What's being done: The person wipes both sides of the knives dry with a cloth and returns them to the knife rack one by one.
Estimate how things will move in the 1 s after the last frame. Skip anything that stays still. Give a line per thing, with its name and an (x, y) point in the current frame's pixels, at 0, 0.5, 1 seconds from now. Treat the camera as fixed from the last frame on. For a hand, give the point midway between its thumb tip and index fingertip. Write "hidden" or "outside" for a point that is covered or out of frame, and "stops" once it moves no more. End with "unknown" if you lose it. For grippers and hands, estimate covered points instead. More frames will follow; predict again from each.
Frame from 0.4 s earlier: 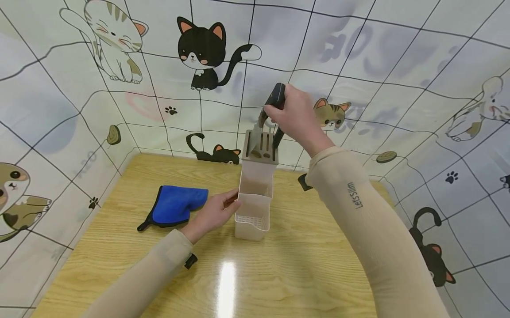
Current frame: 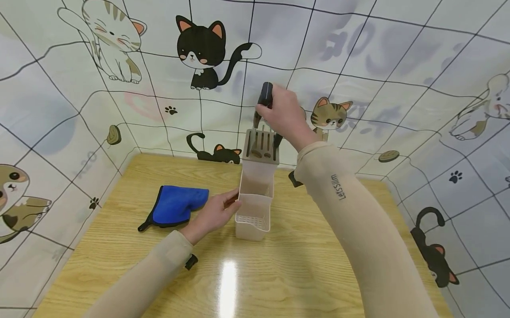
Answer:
black-handled knife: (262, 105) (254, 111) (254, 114)
right hand: (265, 105) (256, 111) (255, 115)

